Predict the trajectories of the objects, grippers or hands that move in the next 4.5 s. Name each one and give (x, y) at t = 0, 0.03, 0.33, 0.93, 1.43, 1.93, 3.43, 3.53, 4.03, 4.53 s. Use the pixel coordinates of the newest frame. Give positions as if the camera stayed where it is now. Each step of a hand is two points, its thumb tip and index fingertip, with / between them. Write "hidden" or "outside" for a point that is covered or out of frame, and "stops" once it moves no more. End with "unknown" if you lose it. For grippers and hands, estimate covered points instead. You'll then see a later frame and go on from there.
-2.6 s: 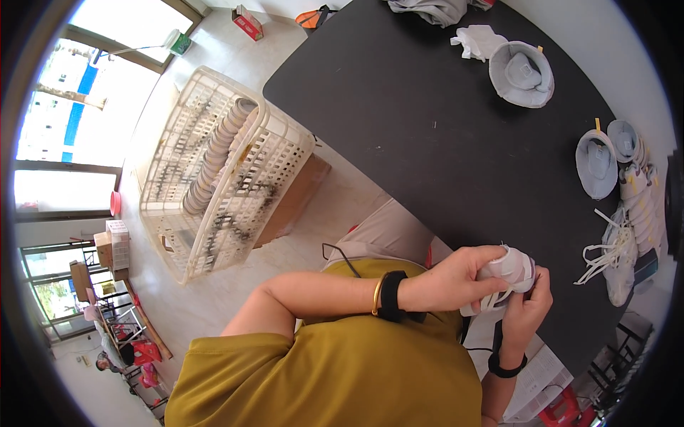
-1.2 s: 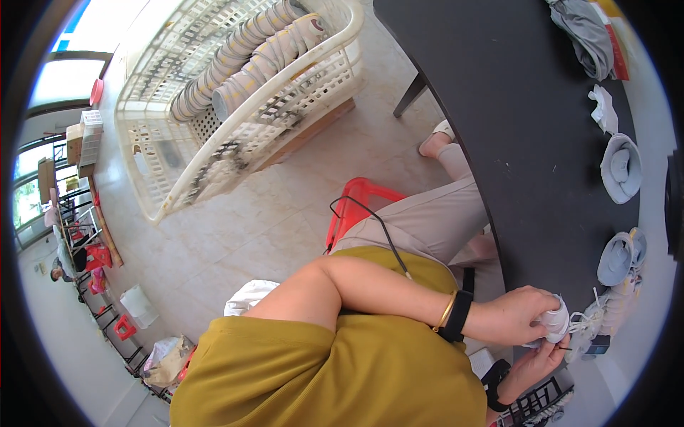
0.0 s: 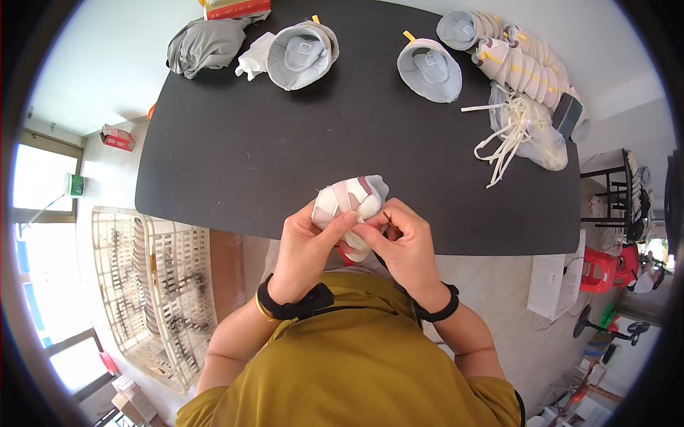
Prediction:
white and pink laced shoe upper: (349, 205) (349, 205) (344, 194) (340, 190) (340, 197) (369, 172) (338, 182) (338, 183) (340, 185) (342, 197)
wooden-handled lacing awl: (391, 227) (391, 228) hidden hidden hidden hidden (395, 197) (397, 197) (393, 216) hidden
left hand: (352, 215)/(355, 208) (351, 215)/(353, 209) (348, 210)/(351, 202) (343, 203)/(344, 192) (333, 192)/(339, 190) (328, 214)/(331, 198) (330, 211)/(336, 201) (333, 210)/(338, 200) (342, 222)/(343, 207) (343, 230)/(341, 213)
right hand: (356, 228)/(367, 225) (356, 228)/(367, 227) (351, 222)/(362, 226) (353, 220)/(362, 223) (370, 213)/(382, 190) (365, 213)/(377, 207) (367, 201)/(355, 208) (370, 199)/(356, 202) (356, 208)/(348, 201) (367, 228)/(369, 215)

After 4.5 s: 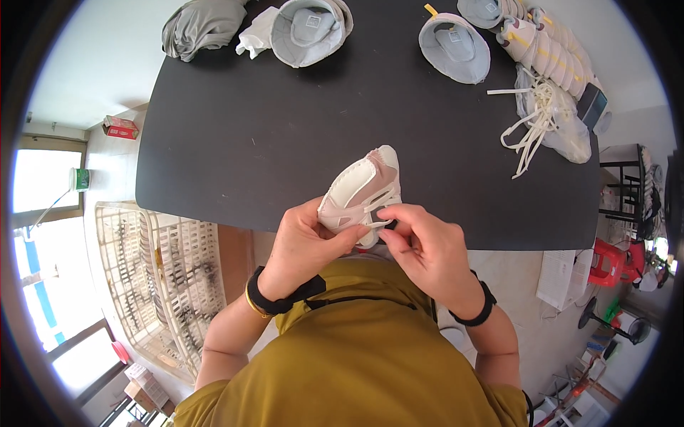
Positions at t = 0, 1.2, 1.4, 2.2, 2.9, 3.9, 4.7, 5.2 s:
white and pink laced shoe upper: (362, 193) (363, 201) (363, 201) (352, 199) (357, 194) (326, 157) (364, 150) (289, 151)
left hand: (363, 229)/(359, 209) (361, 235)/(360, 212) (359, 234)/(360, 213) (351, 232)/(348, 213) (349, 227)/(345, 218) (310, 189)/(313, 182) (349, 191)/(356, 171) (283, 173)/(290, 162)
right hand: (389, 229)/(393, 215) (375, 236)/(384, 227) (374, 236)/(383, 229) (381, 246)/(381, 239) (387, 247)/(384, 235) (340, 206)/(340, 197) (376, 197)/(378, 195) (407, 233)/(399, 230)

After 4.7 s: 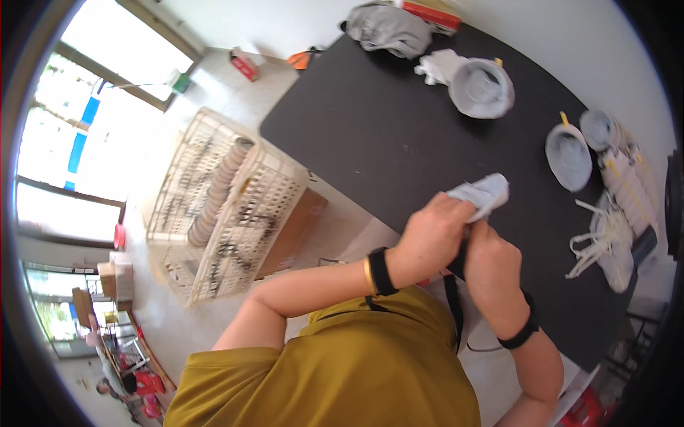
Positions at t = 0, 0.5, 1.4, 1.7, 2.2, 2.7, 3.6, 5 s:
white and pink laced shoe upper: (481, 196) (428, 169) (466, 240) (455, 221) (452, 222) (472, 259) (457, 232) (464, 231)
wooden-handled lacing awl: hidden hidden (480, 264) (474, 258) (476, 260) (516, 274) hidden hidden
left hand: (456, 221)/(469, 209) (417, 182)/(422, 177) (448, 257)/(454, 247) (444, 242)/(450, 232) (437, 242)/(445, 240) (433, 264)/(448, 258) (432, 232)/(451, 219) (450, 245)/(456, 225)
right hand: (472, 236)/(474, 235) (484, 271)/(480, 266) (471, 254)/(472, 253) (461, 252)/(459, 241) (463, 248)/(457, 248) (500, 266)/(512, 237) (456, 277)/(461, 268) (476, 244)/(477, 226)

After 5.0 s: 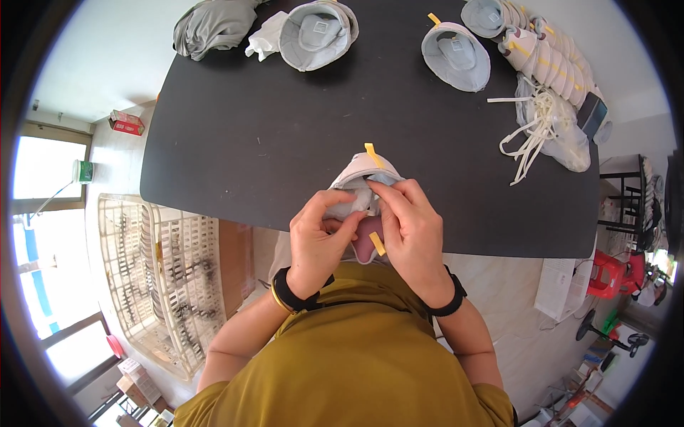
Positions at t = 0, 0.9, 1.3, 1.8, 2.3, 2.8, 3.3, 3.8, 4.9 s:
white and pink laced shoe upper: (364, 195) (354, 203) (352, 200) (359, 208) (380, 197) (385, 189) (395, 190) (392, 197) (374, 196)
wooden-handled lacing awl: hidden hidden hidden (439, 219) (429, 207) (425, 224) (447, 210) (441, 216) (397, 208)
left hand: (358, 215)/(353, 192) (337, 198)/(323, 178) (341, 201)/(343, 187) (333, 203)/(340, 184) (345, 187)/(326, 151) (371, 195)/(341, 158) (363, 214)/(364, 177) (393, 212)/(381, 177) (379, 212)/(372, 204)
right hand: (385, 204)/(375, 185) (370, 220)/(362, 199) (367, 224)/(355, 198) (410, 230)/(426, 189) (385, 224)/(422, 163) (382, 234)/(438, 176) (417, 219)/(453, 164) (419, 222)/(445, 161) (394, 206)/(399, 202)

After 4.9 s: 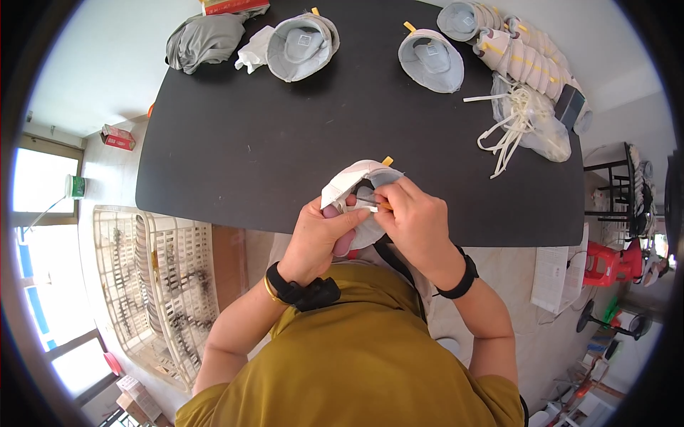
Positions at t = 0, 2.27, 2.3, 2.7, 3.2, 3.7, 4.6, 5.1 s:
white and pink laced shoe upper: (359, 194) (354, 199) (354, 199) (349, 186) (345, 183) (336, 184) (342, 187) (359, 213)
wooden-handled lacing awl: (382, 205) hidden hidden hidden hidden hidden (378, 246) hidden
left hand: (364, 209)/(357, 202) (352, 212)/(347, 204) (353, 212)/(348, 204) (347, 200)/(340, 195) (349, 193)/(347, 190) (337, 192)/(337, 184) (307, 174)/(327, 168) (331, 214)/(322, 166)
right hand: (379, 204)/(383, 199) (381, 232)/(374, 202) (383, 232)/(376, 201) (377, 209)/(371, 180) (374, 206)/(364, 181) (360, 207)/(355, 184) (383, 250)/(384, 233) (383, 232)/(377, 210)

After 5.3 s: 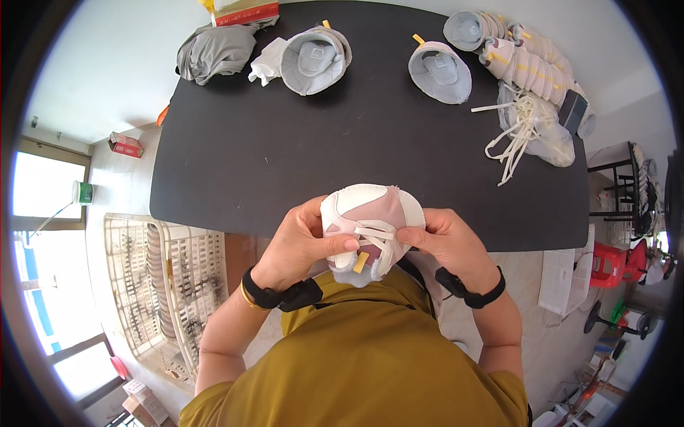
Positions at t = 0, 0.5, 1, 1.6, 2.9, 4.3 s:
white and pink laced shoe upper: (369, 228) (382, 248) (390, 255) (358, 229) (210, 101) (275, 47)
wooden-handled lacing awl: hidden hidden hidden (462, 213) hidden (360, 27)
stack of nested shoe uppers: (315, 60) (315, 60) (315, 60) (315, 60) (315, 60) (308, 25)
left hand: (358, 244)/(361, 202) (347, 230)/(363, 219) (348, 237)/(362, 220) (339, 208)/(348, 208) (231, 151)/(233, 141) (259, 94)/(274, 75)
right hand: (400, 233)/(385, 230) (396, 258)/(384, 231) (392, 275)/(382, 239) (423, 220)/(429, 203) (402, 233)/(405, 227) (369, 39)/(364, 34)

